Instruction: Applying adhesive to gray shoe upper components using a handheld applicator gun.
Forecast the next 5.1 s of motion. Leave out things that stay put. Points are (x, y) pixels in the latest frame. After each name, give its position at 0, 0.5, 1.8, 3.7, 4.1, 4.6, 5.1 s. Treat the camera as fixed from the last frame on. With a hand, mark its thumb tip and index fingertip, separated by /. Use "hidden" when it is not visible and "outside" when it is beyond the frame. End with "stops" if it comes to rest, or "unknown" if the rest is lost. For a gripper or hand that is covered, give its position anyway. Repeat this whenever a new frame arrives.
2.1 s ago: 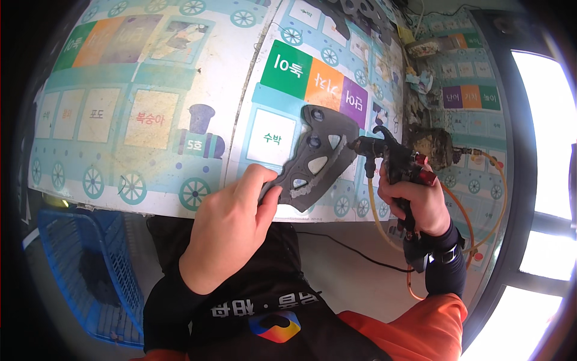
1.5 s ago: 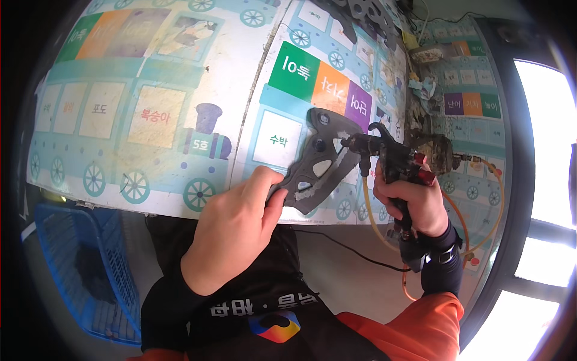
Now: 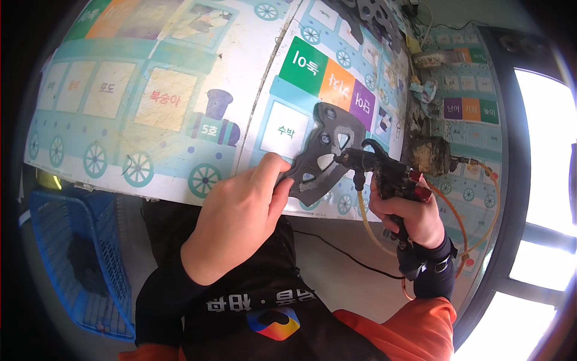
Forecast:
black adhesive spray gun: (388, 173) (378, 178) (371, 192) (378, 160) stops
right hand: (378, 202)/(375, 193) (369, 211)/(366, 197) (361, 226)/(355, 190) (375, 171)/(388, 163) (377, 172)/(391, 163) (373, 172)/(390, 162) (376, 163)/(389, 162)

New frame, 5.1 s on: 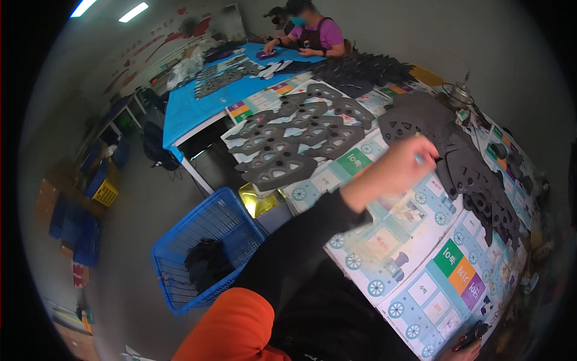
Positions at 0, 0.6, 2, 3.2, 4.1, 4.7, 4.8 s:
gray shoe upper piece: (354, 111) (354, 111) (354, 111) (354, 111) (294, 95) (254, 92) (256, 92)
printed sheet covered with gray pieces: (298, 135) (298, 135) (298, 135) (293, 138) (241, 129) (217, 115) (220, 115)
left hand: (428, 166)/(429, 156) (401, 276)/(406, 272) (253, 196)/(257, 190) (254, 183)/(258, 180) (206, 186)/(204, 182) (191, 155)/(190, 152) (193, 152)/(191, 149)

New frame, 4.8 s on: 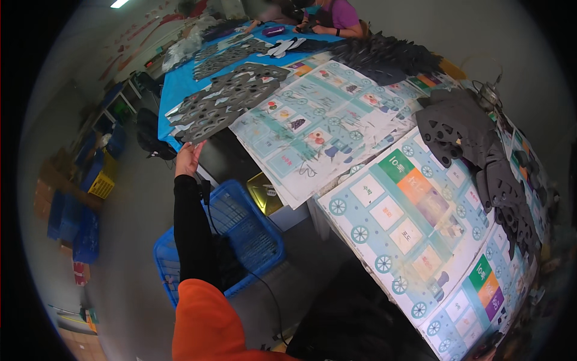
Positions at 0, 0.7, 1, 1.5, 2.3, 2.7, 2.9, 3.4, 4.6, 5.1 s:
gray shoe upper piece: hidden hidden hidden hidden hidden hidden hidden (495, 172) (528, 240) (476, 316)
train-printed sheet with glue marks: (314, 126) (314, 126) (314, 126) (322, 121) (319, 119) (319, 123) (326, 127) stops
left hand: (193, 144)/(191, 140) (196, 150)/(199, 149) (274, 184)/(264, 166) (298, 196)/(294, 169) (288, 183)/(294, 167) (279, 200)/(287, 186) (307, 203)/(312, 181) (493, 187)/(485, 152) (544, 215)/(546, 205) (450, 322)/(455, 313)

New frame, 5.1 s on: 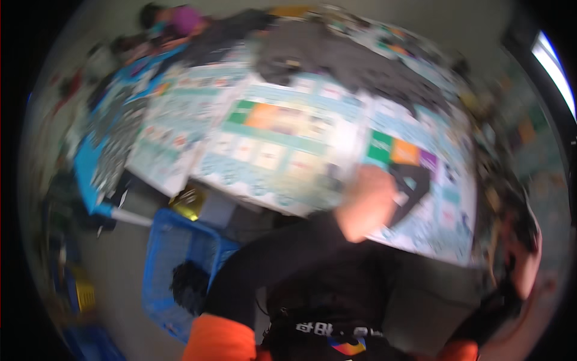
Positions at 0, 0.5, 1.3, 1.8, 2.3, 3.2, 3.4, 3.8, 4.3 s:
black adhesive spray gun: (518, 221) (477, 226) (431, 236) (432, 239) (428, 239) (444, 225) (447, 220) (451, 210) (456, 199)
gray shoe upper piece: (410, 188) (403, 187) (401, 201) stops
left hand: (385, 209)/(382, 197) (378, 216)/(373, 202) (371, 223)/(368, 214) stops
right hand: (512, 236)/(514, 208) (478, 260)/(465, 236) (430, 262)/(418, 241) (426, 266)/(425, 241) (421, 264)/(423, 238) (435, 248)/(432, 234) (441, 242)/(437, 231) (446, 233)/(442, 224) (450, 217)/(448, 213)

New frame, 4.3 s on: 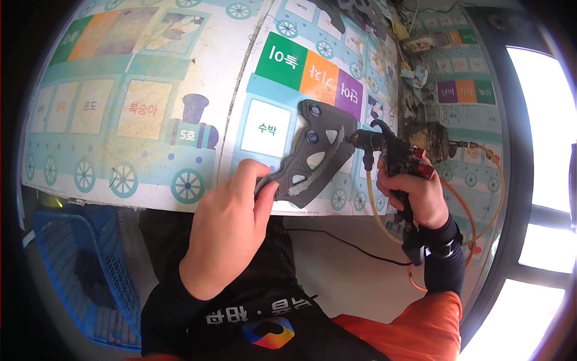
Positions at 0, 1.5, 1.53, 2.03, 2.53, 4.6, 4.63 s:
black adhesive spray gun: (395, 153) (387, 170) (387, 170) (379, 169) (372, 179) (370, 154) (369, 154)
right hand: (385, 177)/(382, 168) (379, 199)/(373, 187) (379, 199)/(373, 188) (375, 203)/(366, 186) (362, 212)/(357, 190) (368, 164)/(374, 151) (368, 164)/(375, 151)

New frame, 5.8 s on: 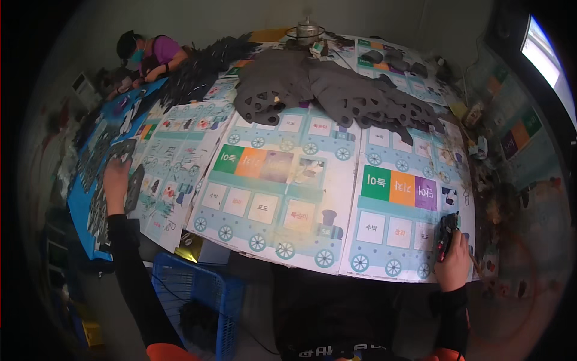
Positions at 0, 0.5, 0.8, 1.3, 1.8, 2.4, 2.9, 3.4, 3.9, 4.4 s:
black adhesive spray gun: (447, 235) (442, 233) (441, 232) (512, 250) (481, 258) (432, 264) (430, 266) (426, 269) (438, 262) (447, 251)
gray shoe upper piece: hidden (337, 92) (344, 78) (409, 217) (405, 232) (399, 239) stops
left hand: (126, 163)/(116, 164) (342, 106)/(325, 79) (346, 72)/(355, 70) (383, 237)/(392, 207) (385, 253)/(376, 244) (369, 264)/(365, 256) stops
right hand: (448, 251)/(455, 234) (440, 248)/(450, 236) (441, 247)/(448, 239) (499, 267)/(502, 240) (480, 284)/(470, 259) (434, 287)/(421, 270) (428, 291)/(425, 263) (424, 294)/(423, 266) (434, 289)/(434, 262) (440, 277)/(437, 259)

